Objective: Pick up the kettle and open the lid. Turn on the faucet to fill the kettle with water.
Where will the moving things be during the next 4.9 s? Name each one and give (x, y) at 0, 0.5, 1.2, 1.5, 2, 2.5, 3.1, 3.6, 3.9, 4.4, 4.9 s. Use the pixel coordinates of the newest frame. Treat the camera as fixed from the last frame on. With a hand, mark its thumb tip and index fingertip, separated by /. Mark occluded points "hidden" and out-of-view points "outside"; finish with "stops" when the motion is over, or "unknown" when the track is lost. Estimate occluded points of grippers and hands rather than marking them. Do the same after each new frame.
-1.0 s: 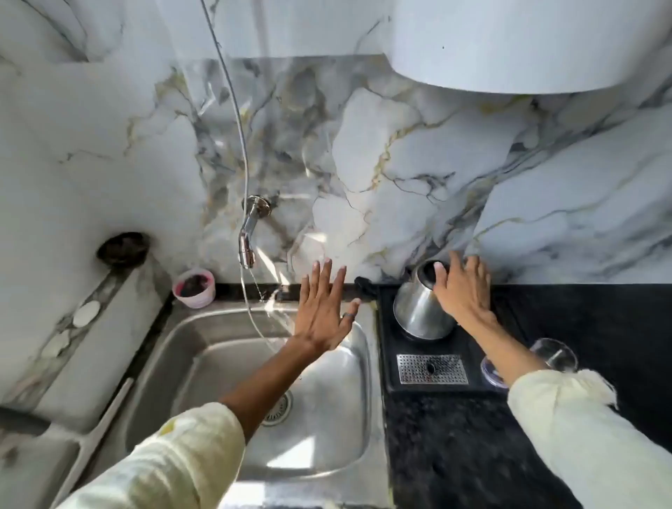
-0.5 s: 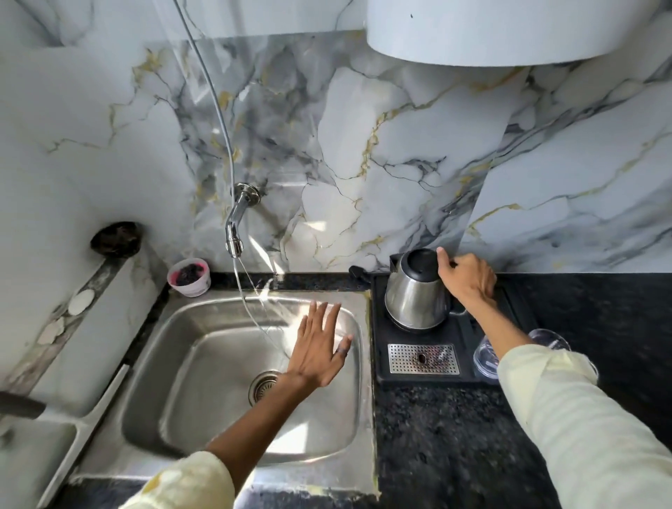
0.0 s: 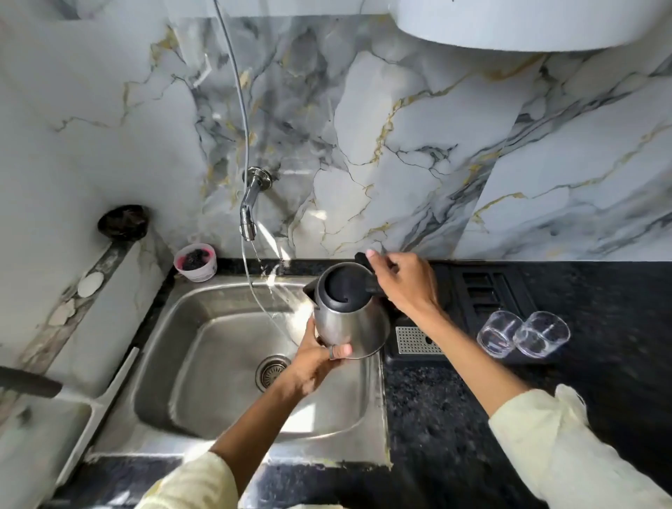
steel electric kettle with black lid: (351, 312) (298, 309) (271, 319) (268, 303) (254, 280) (254, 280) (251, 278) (250, 278) (248, 280) (251, 277) (262, 289)
left hand: (357, 356)/(335, 312) (293, 350)/(276, 296) (248, 358)/(259, 309) (239, 251)/(235, 244) (256, 223)/(245, 234) (233, 261)/(236, 230) (228, 258)/(235, 230) (231, 258)/(232, 228) (251, 228)/(248, 224) (261, 220)/(242, 230) (252, 277)/(223, 259)
right hand: (372, 250)/(393, 282) (305, 268)/(313, 259) (300, 333)/(289, 287) (298, 319)/(288, 271) (280, 296)/(270, 254) (277, 300)/(272, 261) (270, 303)/(274, 265) (268, 301)/(265, 260) (267, 297)/(267, 258) (270, 291)/(266, 250) (284, 308)/(275, 265)

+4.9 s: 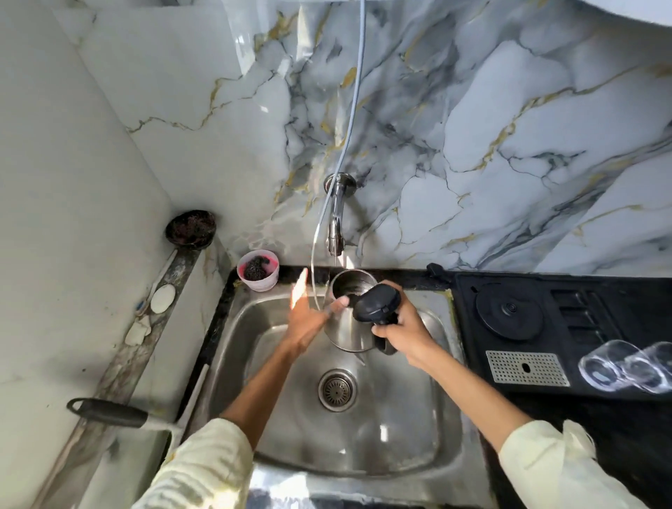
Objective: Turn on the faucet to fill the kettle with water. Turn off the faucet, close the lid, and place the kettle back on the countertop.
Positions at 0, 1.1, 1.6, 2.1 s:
steel electric kettle with black lid: (354, 312) (406, 335) (487, 310) (539, 301)
left hand: (350, 301)/(307, 275) (413, 392)/(364, 317) (451, 340)/(415, 285) (492, 337)/(462, 287)
right hand: (380, 334)/(376, 288) (433, 331)/(447, 306) (522, 303)/(528, 271) (571, 302)/(576, 274)

